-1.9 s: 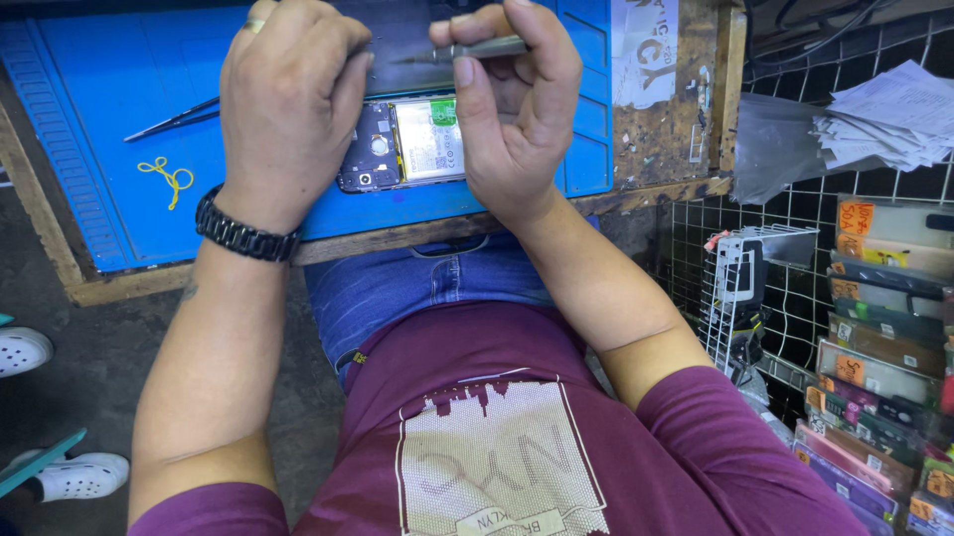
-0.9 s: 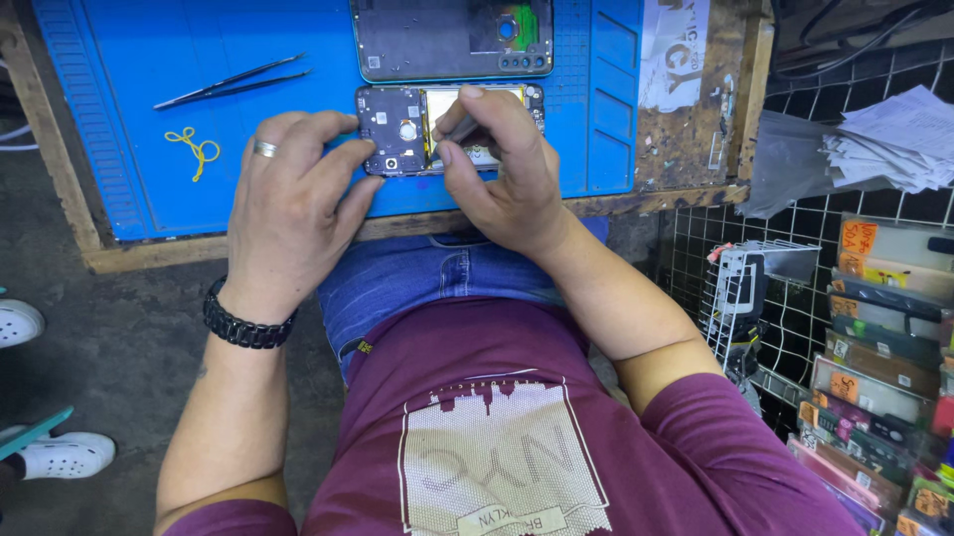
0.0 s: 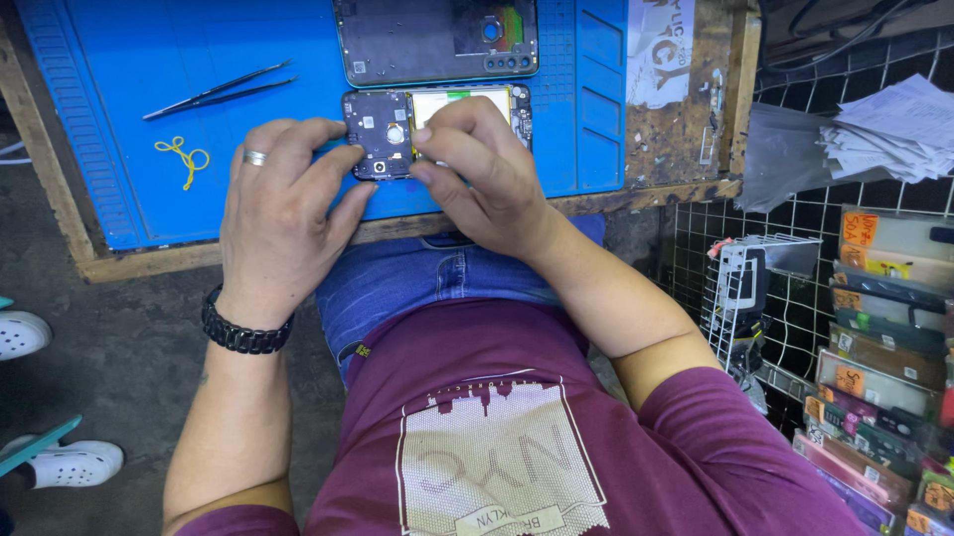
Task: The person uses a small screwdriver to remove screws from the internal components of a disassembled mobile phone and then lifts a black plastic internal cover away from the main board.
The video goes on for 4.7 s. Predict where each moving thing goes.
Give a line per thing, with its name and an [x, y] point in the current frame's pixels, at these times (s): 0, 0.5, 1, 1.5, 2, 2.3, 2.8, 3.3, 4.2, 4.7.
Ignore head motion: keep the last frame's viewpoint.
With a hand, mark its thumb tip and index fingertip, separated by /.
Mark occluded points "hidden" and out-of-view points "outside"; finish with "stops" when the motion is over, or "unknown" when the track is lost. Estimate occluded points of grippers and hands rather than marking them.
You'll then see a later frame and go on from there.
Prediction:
right hand: [411, 170]/[415, 130] [410, 186]/[418, 137] [426, 166]/[415, 124] [413, 167]/[414, 126] [423, 166]/[419, 125] [429, 159]/[419, 117] [414, 177]/[412, 141] [412, 176]/[413, 138] [418, 177]/[415, 134] [430, 163]/[423, 119]

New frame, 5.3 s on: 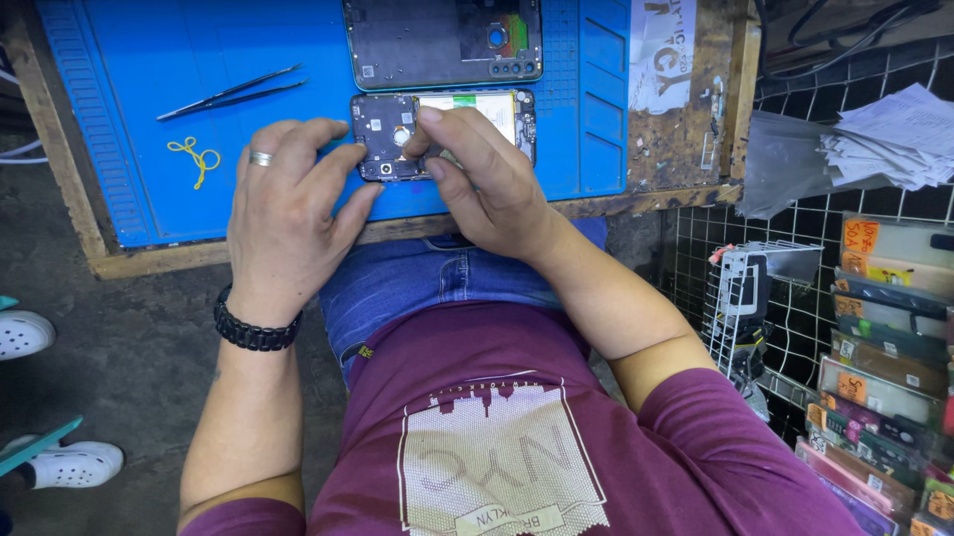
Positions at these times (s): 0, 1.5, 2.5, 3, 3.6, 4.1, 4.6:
right hand: [430, 167]/[429, 118] [416, 180]/[420, 138] [419, 176]/[418, 139] [432, 175]/[429, 135] [419, 169]/[418, 128] [415, 171]/[417, 132] [425, 163]/[416, 126]

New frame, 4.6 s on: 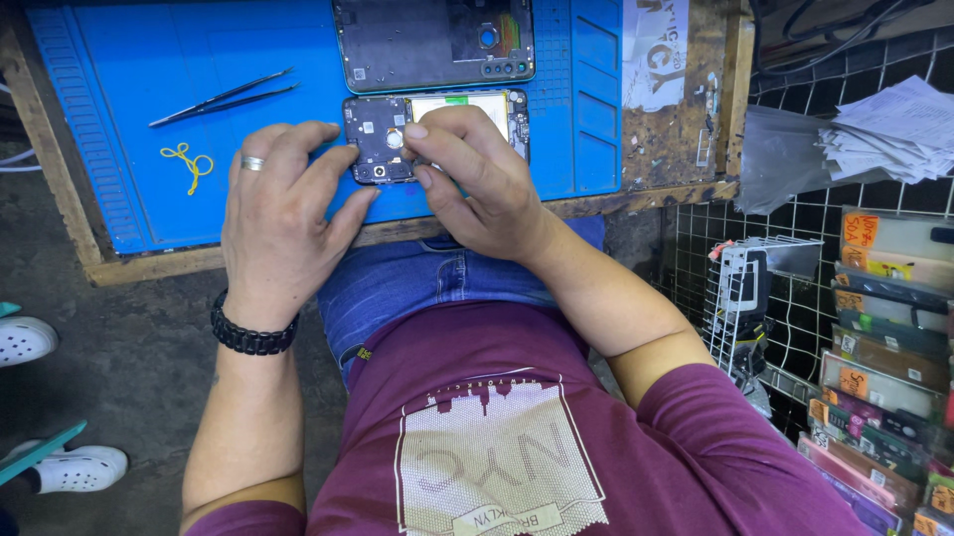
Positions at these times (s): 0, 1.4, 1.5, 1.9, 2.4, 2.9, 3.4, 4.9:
small silver screwdriver: [417, 158] [479, 96] [475, 97] [481, 117] [487, 201] [478, 227] [481, 206] hidden
left hand: [369, 197]/[349, 153] [377, 193]/[365, 131] [380, 194]/[369, 124] [381, 204]/[367, 122] [383, 199]/[363, 126] [382, 201]/[354, 117] stops
right hand: [420, 166]/[409, 130] [467, 101]/[507, 53] [464, 102]/[502, 52] [472, 105]/[486, 39] [464, 165]/[416, 128] [446, 195]/[405, 141] [455, 171]/[404, 136] [341, 127]/[325, 92]

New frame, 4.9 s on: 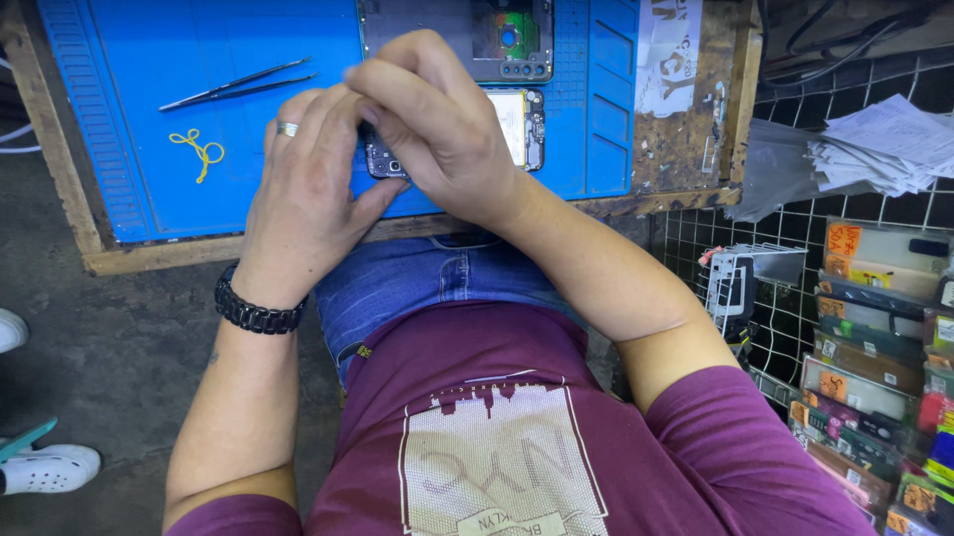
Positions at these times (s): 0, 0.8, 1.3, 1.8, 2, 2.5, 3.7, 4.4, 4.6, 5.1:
small silver screwdriver: hidden [408, 91] [413, 91] hidden hidden hidden hidden [390, 104] [414, 86] [493, 108]
right hand: [365, 106]/[352, 68] [394, 94]/[429, 9] [391, 105]/[405, 37] [363, 116]/[354, 70] [380, 114]/[338, 60] [399, 115]/[363, 67] [381, 116]/[359, 60] [386, 118]/[374, 63] [416, 97]/[425, 28] [493, 115]/[487, 22]

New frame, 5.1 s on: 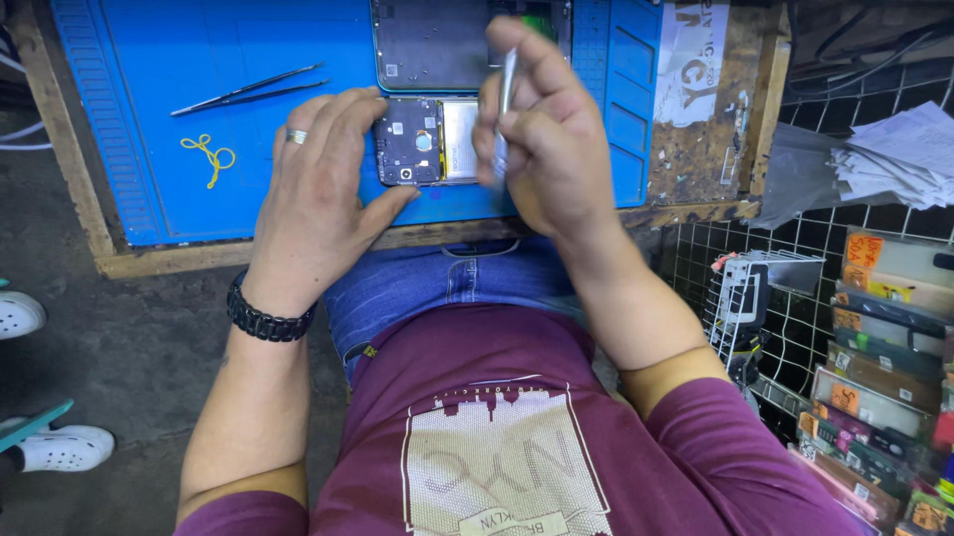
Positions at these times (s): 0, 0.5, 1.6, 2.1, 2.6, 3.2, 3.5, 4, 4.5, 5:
small silver screwdriver: [504, 113] [490, 191] [486, 182] [493, 146] [472, 161] [455, 170] [455, 169] [454, 166] stops
left hand: [409, 195]/[379, 101] [405, 195]/[377, 108] [373, 161]/[383, 111] [377, 156]/[386, 103] [387, 159]/[384, 115] stops
right hand: [503, 120]/[499, 26] [498, 179]/[437, 138] [490, 168]/[443, 136] [491, 158]/[493, 99] [467, 172]/[493, 144] [447, 181]/[469, 155] [447, 180]/[472, 152] [416, 201]/[405, 189] [415, 204]/[419, 168] [446, 176]/[460, 130]

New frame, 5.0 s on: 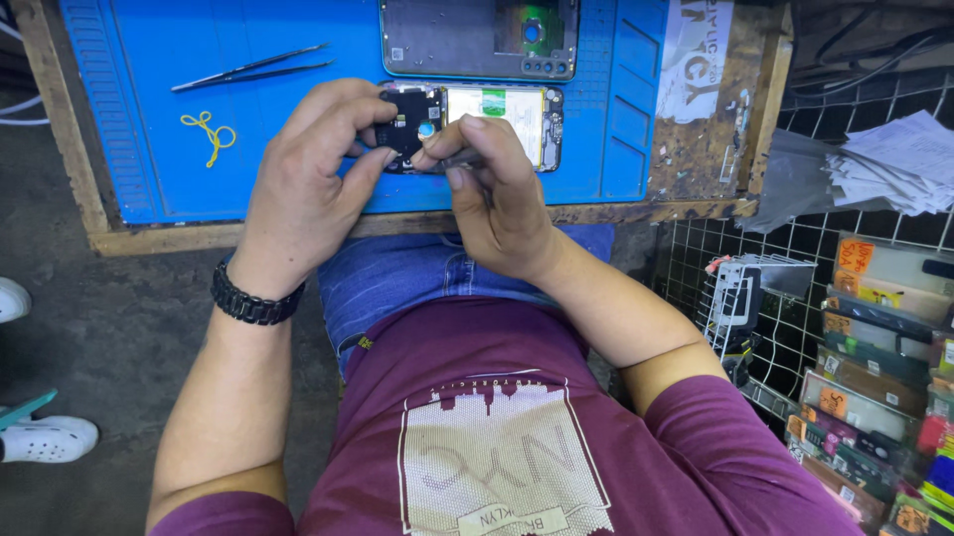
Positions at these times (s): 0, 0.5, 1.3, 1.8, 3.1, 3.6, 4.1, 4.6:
small silver screwdriver: [458, 156] [495, 141] hidden hidden hidden [530, 31] [485, 12] [478, 8]
black plastic internal cover: [408, 124] [380, 110] [313, 101] [294, 95] [317, 101] [397, 12] outside outside
left hand: [392, 156]/[391, 108] [362, 143]/[347, 106] [297, 128]/[259, 90] [288, 114]/[244, 73] [312, 107]/[280, 73] [372, 40]/outside [399, 18]/outside [396, 29]/outside
right hand: [450, 171]/[468, 125] [489, 153]/[557, 90] [427, 167]/[411, 119] [401, 193]/[359, 160] unknown

